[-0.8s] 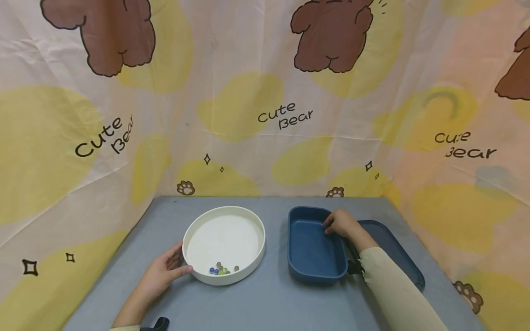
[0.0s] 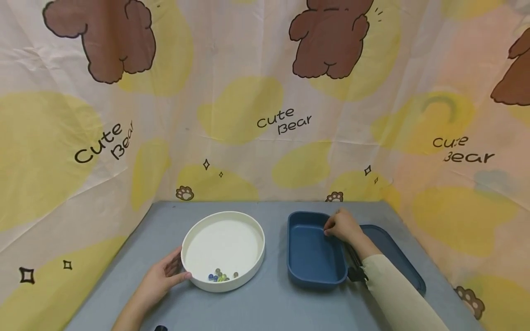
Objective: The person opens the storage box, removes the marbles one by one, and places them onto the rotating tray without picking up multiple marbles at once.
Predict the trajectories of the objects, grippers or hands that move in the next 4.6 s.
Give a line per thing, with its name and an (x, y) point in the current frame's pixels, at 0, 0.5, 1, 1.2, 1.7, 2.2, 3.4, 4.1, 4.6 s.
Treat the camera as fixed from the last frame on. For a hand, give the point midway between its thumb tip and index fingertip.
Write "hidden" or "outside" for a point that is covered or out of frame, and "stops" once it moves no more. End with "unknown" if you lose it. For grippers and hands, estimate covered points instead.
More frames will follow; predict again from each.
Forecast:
small glass marble: (325, 231) (328, 226) (329, 227) (328, 227) (317, 228) (296, 228) (249, 227) (229, 228) (224, 230)
right hand: (322, 233) (325, 228) (326, 228) (325, 229) (314, 229) (293, 229) (244, 228) (224, 230) (221, 232)

